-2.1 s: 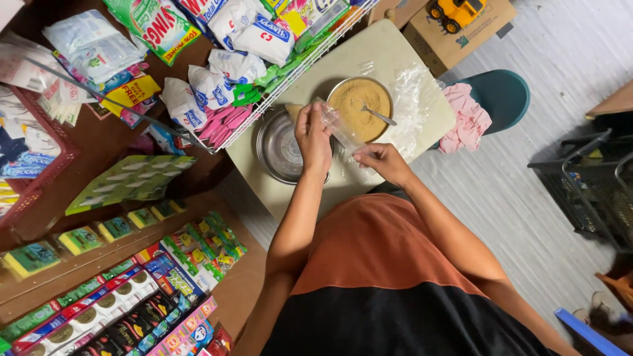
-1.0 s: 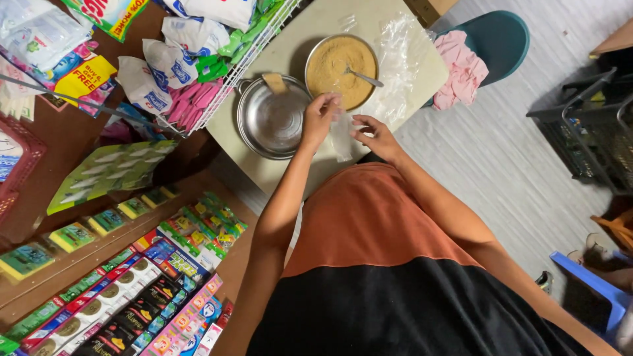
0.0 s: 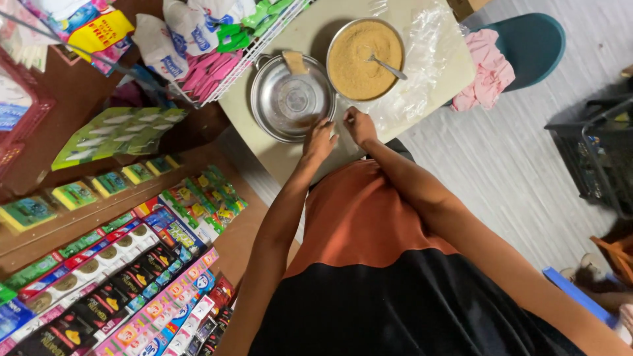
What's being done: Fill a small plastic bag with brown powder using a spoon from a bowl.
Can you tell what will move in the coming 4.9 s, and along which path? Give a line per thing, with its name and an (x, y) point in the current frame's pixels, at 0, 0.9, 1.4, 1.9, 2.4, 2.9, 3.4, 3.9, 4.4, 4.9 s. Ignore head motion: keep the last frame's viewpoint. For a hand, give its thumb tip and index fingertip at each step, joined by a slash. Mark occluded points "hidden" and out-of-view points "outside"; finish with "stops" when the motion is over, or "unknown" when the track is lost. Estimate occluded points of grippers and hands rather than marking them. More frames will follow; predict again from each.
empty clear plastic bag: (345, 136) (349, 157) stops
small clear plastic bag: hidden hidden (410, 108) (404, 111) (375, 120) (370, 101) (370, 100) (371, 92) (362, 93) (356, 87)
left hand: (337, 135)/(333, 121) (385, 123)/(388, 115) (365, 128)/(363, 120) (358, 126)/(358, 123) (358, 104)/(358, 99) (362, 100)/(364, 94) (366, 103)/(360, 99) (353, 105)/(351, 96) (337, 115)/(335, 103) (308, 103)/(311, 101)
right hand: (345, 121)/(347, 116) (410, 98)/(414, 84) (424, 99)/(425, 97) (431, 98)/(432, 96) (392, 112)/(398, 96) (376, 104)/(383, 89) (375, 111)/(381, 98) (399, 80)/(404, 75) (397, 86)/(398, 82) (409, 72)/(412, 69)

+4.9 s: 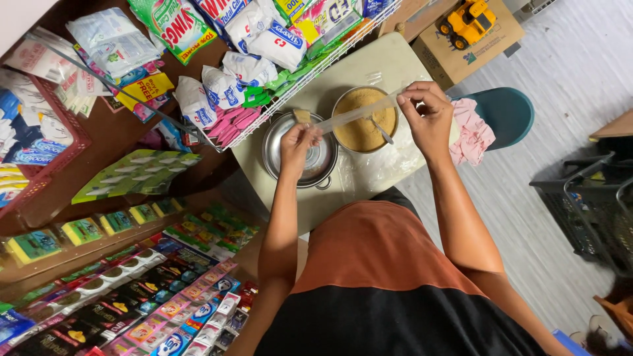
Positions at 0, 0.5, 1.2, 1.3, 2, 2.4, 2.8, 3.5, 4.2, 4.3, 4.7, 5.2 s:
small clear plastic bag: (356, 114) (348, 114) (365, 114) (365, 115) (363, 120) (354, 123) (353, 124) (338, 122) (342, 123) (342, 123) (342, 119) (345, 116)
metal spoon: (381, 131) (381, 131) (381, 131) (381, 131) (381, 131) (380, 128) (380, 125) (379, 122) (380, 110) (384, 105) (395, 116) (396, 108)
left hand: (313, 129)/(316, 128) (311, 129)/(308, 121) (363, 121)/(360, 109) (363, 123)/(359, 112) (360, 130)/(357, 115) (357, 124)/(352, 112) (359, 129)/(352, 115) (341, 127)/(335, 116) (342, 129)/(336, 119) (342, 129)/(336, 118) (342, 124)/(337, 114) (346, 119)/(338, 115)
right hand: (400, 98)/(402, 96) (388, 108)/(390, 105) (381, 114)/(382, 109) (385, 108)/(385, 97) (377, 114)/(378, 108) (366, 141)/(370, 122) (369, 130)/(374, 125) (381, 133)/(394, 131) (384, 113)/(382, 108) (397, 105)/(395, 102) (408, 110)/(404, 112) (422, 102)/(414, 105)

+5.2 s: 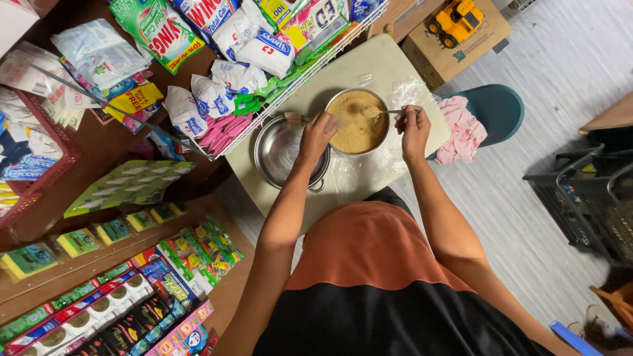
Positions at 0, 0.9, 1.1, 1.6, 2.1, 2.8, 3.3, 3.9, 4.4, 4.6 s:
metal spoon: (386, 112) (370, 115) (359, 122) (350, 125) (384, 123) (381, 127) (383, 110) (348, 124) (339, 128) (361, 114)
right hand: (411, 106)/(403, 108) (389, 104)/(382, 109) (372, 112)/(368, 115) (362, 129)/(362, 125) (403, 114)/(398, 117) (395, 120)/(389, 125) (411, 99)/(402, 104) (359, 116)/(357, 116) (350, 129)/(349, 126) (394, 107)/(390, 108)

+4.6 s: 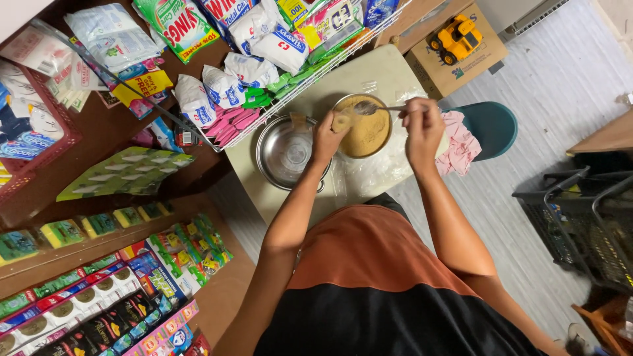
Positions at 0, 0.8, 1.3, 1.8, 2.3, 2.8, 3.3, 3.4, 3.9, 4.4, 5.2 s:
metal spoon: (382, 108) (381, 129) (387, 128) (390, 112) (376, 114) (353, 125) (373, 114) (385, 109) (395, 133) (389, 133) (392, 108)
left hand: (349, 124)/(339, 115) (337, 128)/(329, 120) (337, 131)/(329, 122) (340, 131)/(332, 122) (343, 135)/(335, 123) (352, 131)/(344, 119) (348, 128)/(340, 118) (347, 129)/(339, 119) stops
right hand: (414, 104)/(409, 105) (385, 122)/(384, 124) (397, 121)/(391, 125) (418, 102)/(410, 106) (401, 99)/(393, 105) (361, 124)/(359, 121) (396, 109)/(392, 109) (422, 101)/(413, 103) (405, 126)/(404, 126) (395, 128)/(392, 132) (429, 98)/(421, 102)

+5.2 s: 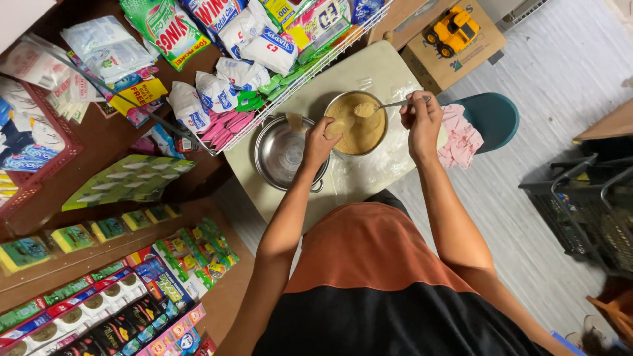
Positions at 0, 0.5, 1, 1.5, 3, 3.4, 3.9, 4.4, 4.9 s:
metal spoon: (383, 106) (362, 116) (349, 127) (386, 106) (379, 102) (359, 113) (350, 122) (390, 98) (383, 124)
left hand: (341, 133)/(333, 121) (344, 132)/(336, 120) (345, 129)/(335, 117) (342, 131)/(333, 121) (342, 131)/(334, 119) (346, 129)/(338, 116) (348, 124)/(340, 113) (344, 121)/(337, 110) (341, 123)/(333, 116)
right hand: (419, 94)/(411, 99) (379, 102)/(375, 106) (359, 132)/(358, 129) (404, 101)/(397, 102) (410, 87)/(401, 92) (372, 102)/(369, 106) (354, 127)/(354, 121) (422, 92)/(413, 95) (390, 119)/(389, 120)

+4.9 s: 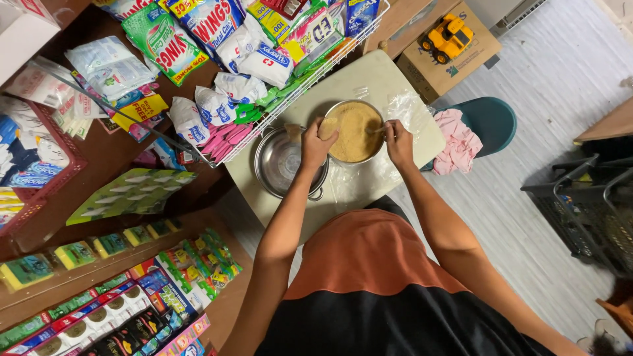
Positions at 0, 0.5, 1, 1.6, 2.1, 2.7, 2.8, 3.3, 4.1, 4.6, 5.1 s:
metal spoon: (381, 129) (379, 136) (381, 118) (362, 111) (353, 118) (362, 105) (370, 101) (379, 100) (376, 110) (376, 116) (374, 117)
left hand: (338, 128)/(331, 121) (339, 130)/(330, 121) (340, 132)/(332, 121) (344, 133)/(337, 118) stops
right hand: (387, 123)/(386, 124) (386, 129)/(380, 133) (404, 108)/(396, 113) (377, 95)/(372, 102) (364, 106)/(363, 108) (384, 96)/(380, 99) (397, 91)/(389, 94) (411, 91)/(402, 94) (404, 100)/(396, 104) (397, 106)/(389, 110) (389, 108)/(385, 112)

